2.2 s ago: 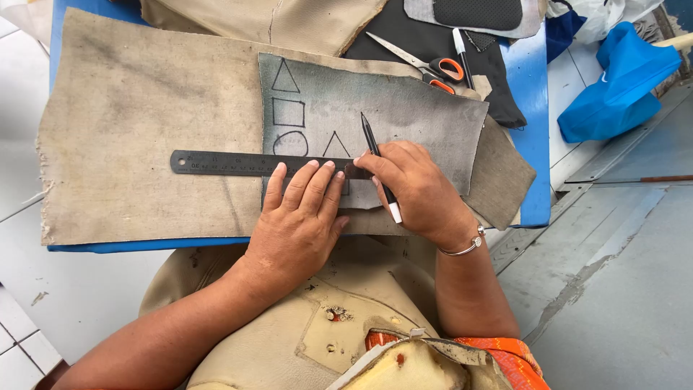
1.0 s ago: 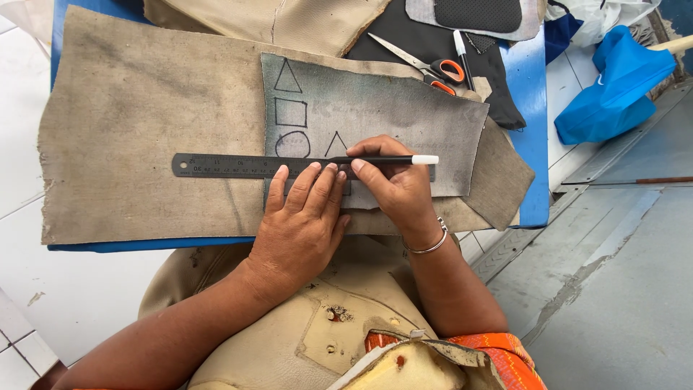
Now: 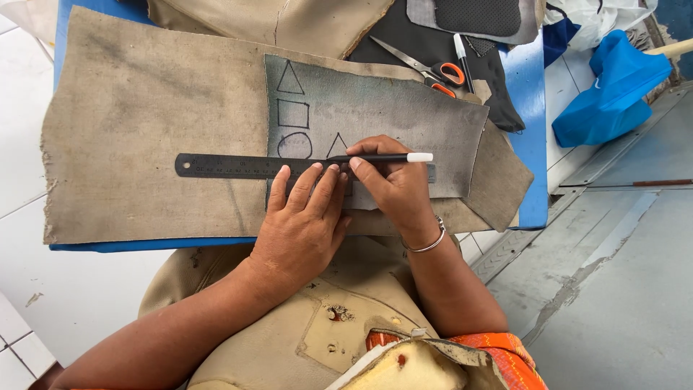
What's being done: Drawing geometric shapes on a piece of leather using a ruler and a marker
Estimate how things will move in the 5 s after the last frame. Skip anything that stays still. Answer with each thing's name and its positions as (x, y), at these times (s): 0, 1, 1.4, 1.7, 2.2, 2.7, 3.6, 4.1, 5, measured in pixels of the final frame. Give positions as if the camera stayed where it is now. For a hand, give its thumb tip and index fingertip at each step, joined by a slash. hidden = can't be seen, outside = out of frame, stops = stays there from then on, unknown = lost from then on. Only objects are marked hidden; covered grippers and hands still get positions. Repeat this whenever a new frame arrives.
steel ruler: (305, 169) (305, 168) (305, 168) (305, 168) (306, 169) (306, 169) (306, 169) (306, 169) (367, 116)
black marker with white cap: (379, 158) (405, 160) (409, 159) (406, 160) (408, 160) (406, 160) (381, 163) (379, 164) (409, 159)
left hand: (347, 216)/(343, 176) (348, 218)/(344, 177) (347, 218)/(345, 176) (346, 219)/(343, 178) (347, 218)/(344, 178) (347, 219)/(344, 178) (349, 218)/(344, 177) (348, 218)/(344, 178) (348, 232)/(344, 194)
right hand: (356, 154)/(351, 149) (381, 156)/(376, 154) (385, 154)/(380, 150) (382, 154)/(378, 152) (384, 155)/(380, 154) (383, 157)/(379, 154) (358, 157)/(353, 152) (357, 158)/(351, 152) (397, 156)/(389, 134)

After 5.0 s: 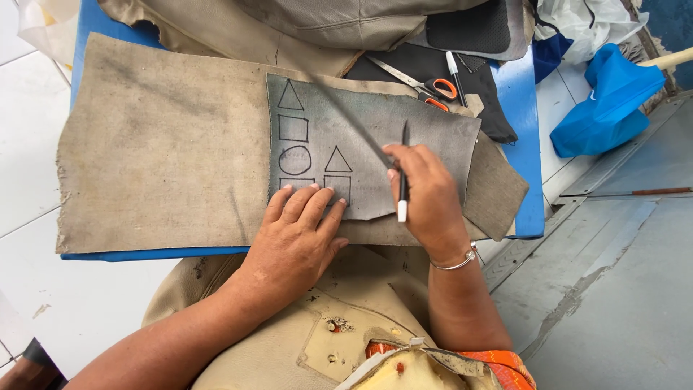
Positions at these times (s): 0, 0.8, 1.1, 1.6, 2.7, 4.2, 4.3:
steel ruler: (363, 130) (308, 137) (306, 146) (306, 148) (305, 150) (271, 160) (272, 155)
black marker with white cap: (404, 170) (391, 178) (399, 129) (394, 116) (373, 134) (357, 146) (360, 149)
left hand: (345, 241)/(341, 204) (299, 151)/(318, 117) (301, 146)/(313, 126) (310, 152)/(323, 118) (311, 155)/(327, 121) (282, 172)/(304, 158) (285, 173)/(305, 159)
right hand: (392, 167)/(384, 146) (380, 166)/(365, 137) (382, 115)/(372, 115) (364, 121)/(366, 111) (348, 132)/(350, 130) (348, 162)/(333, 138) (352, 163)/(340, 142)

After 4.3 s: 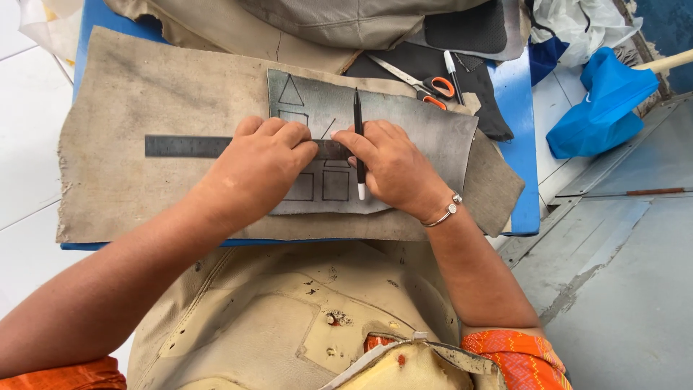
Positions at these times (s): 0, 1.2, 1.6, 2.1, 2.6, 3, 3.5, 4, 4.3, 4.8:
steel ruler: (271, 148) (284, 146) (281, 146) (280, 145) (279, 146) (277, 145) (301, 150) (338, 159) (345, 158) (349, 156)
black marker with white cap: (358, 143) (368, 148) (384, 119) (369, 125) (367, 129) (389, 130) (402, 115) (395, 115) (386, 119) (383, 120)
left hand: (283, 166)/(303, 153) (345, 199)/(329, 155) (343, 199)/(328, 157) (344, 200)/(329, 156) (343, 199)/(328, 155) (343, 199)/(329, 156) (352, 216)/(340, 173) (349, 189)/(332, 146) (347, 186)/(338, 145) (347, 186)/(334, 140)
right hand: (350, 157)/(338, 136) (354, 156)/(344, 131) (363, 120)/(357, 112) (345, 130)/(343, 124) (347, 131)/(344, 127) (367, 133)/(364, 130) (383, 116)/(377, 112) (373, 117)/(370, 109) (364, 117)/(364, 109) (365, 118)/(362, 109)

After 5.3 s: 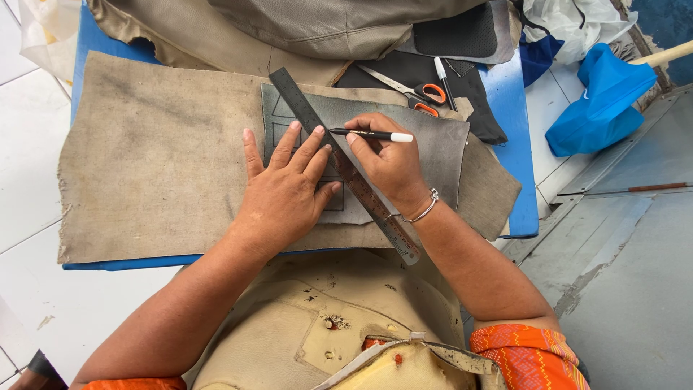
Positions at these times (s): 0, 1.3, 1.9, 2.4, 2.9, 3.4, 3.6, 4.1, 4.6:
steel ruler: (343, 165) (338, 166) (337, 166) (337, 166) (335, 164) (343, 158) (359, 144) (311, 150) (325, 142)
black marker with white cap: (370, 134) (369, 136) (373, 141) (380, 145) (386, 139) (360, 169) (377, 147) (347, 156) (369, 130)
left hand: (339, 188)/(326, 152) (339, 182)/(322, 134) (339, 181)/(322, 134) (338, 180)/(322, 134) (342, 178)/(324, 131) (309, 203)/(295, 163) (307, 203)/(295, 164) (303, 144)/(299, 113) (310, 126)/(311, 111)
right hand: (351, 131)/(348, 124) (348, 135)/(347, 129) (351, 138)/(348, 134) (358, 143)/(355, 143) (368, 135)/(360, 129) (356, 182)/(347, 148) (369, 165)/(366, 126) (334, 163)/(316, 129) (352, 121)/(338, 98)

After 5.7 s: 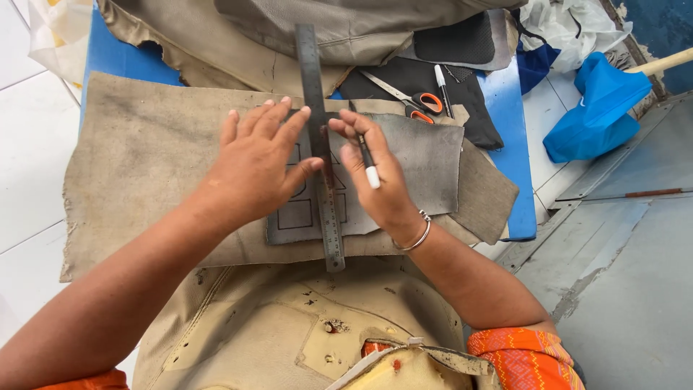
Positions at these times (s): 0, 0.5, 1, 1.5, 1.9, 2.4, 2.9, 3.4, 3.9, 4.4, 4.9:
steel ruler: (321, 149) (308, 167) (313, 169) (318, 170) (319, 171) (318, 171) (318, 177) stops
black marker with white cap: (363, 145) (374, 117) (369, 116) (364, 118) (362, 117) (362, 117) (362, 117) (363, 117) (361, 118) (361, 117) (358, 130)
left hand: (322, 159)/(305, 111) (306, 195)/(298, 136) (320, 198)/(311, 127) (326, 202)/(311, 134) (327, 201)/(311, 133) (325, 201)/(311, 132) (324, 208)/(310, 138) stops
right hand: (349, 145)/(344, 111) (355, 112)/(349, 105) (341, 114)/(343, 111) (339, 115)/(338, 114) (336, 116)/(337, 114) (336, 111)/(337, 110) (337, 111)/(338, 109) (337, 112)/(338, 112) (335, 114)/(336, 111) (336, 111)/(337, 110) (330, 124)/(332, 125)

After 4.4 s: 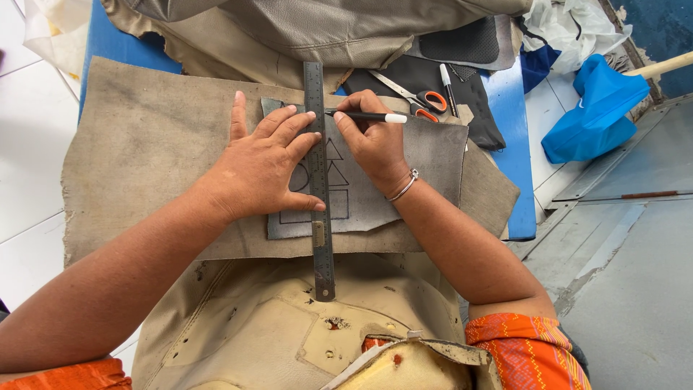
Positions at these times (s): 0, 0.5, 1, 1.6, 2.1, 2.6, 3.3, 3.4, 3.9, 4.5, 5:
steel ruler: (318, 180) (318, 179) (319, 180) (316, 183) (293, 152) (293, 145) stops
black marker with white cap: (365, 116) (362, 129) (365, 131) (390, 100) (362, 170) (371, 153) (376, 112) (376, 114) (375, 117) stops
left hand: (325, 208)/(314, 139) (324, 208)/(313, 138) (325, 205)/(314, 139) (318, 184)/(311, 141) (308, 155)/(263, 116) (360, 209)/(335, 153) (363, 205)/(334, 155) stops
right hand: (339, 110)/(341, 108) (334, 123)/(336, 123) (335, 129)/(336, 131) (368, 86)/(353, 81) (357, 177)/(342, 149) (365, 145)/(344, 125) (350, 117)/(350, 115) (349, 119)/(349, 118) (348, 121)/(347, 121) (345, 120)/(345, 120) (348, 125)/(349, 124)

